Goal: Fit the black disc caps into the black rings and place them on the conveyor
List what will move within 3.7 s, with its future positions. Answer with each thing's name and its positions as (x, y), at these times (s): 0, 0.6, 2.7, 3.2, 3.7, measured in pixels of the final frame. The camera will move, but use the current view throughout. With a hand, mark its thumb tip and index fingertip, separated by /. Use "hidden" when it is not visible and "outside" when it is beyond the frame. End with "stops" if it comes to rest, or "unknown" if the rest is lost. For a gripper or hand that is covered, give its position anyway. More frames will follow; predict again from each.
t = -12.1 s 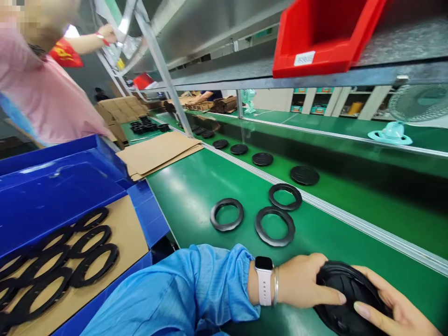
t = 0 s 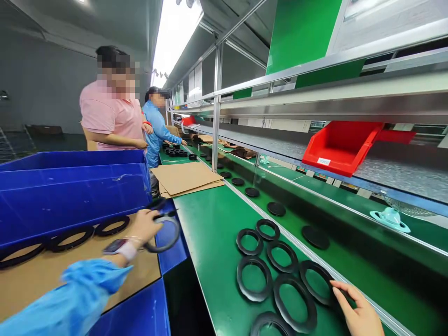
bunch of black rings: (161, 229) (232, 229) (228, 222) stops
bunch of black rings: (70, 239) (70, 239) (91, 243) (104, 253) hidden
left hand: (162, 221)/(159, 216) (235, 236)/(238, 212) (102, 243)/(99, 237) (116, 252)/(110, 251) unknown

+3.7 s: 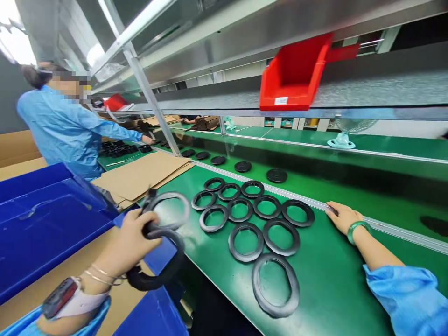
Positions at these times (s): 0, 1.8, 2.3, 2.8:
brown cardboard sheet: (77, 289) (77, 289) outside (62, 310)

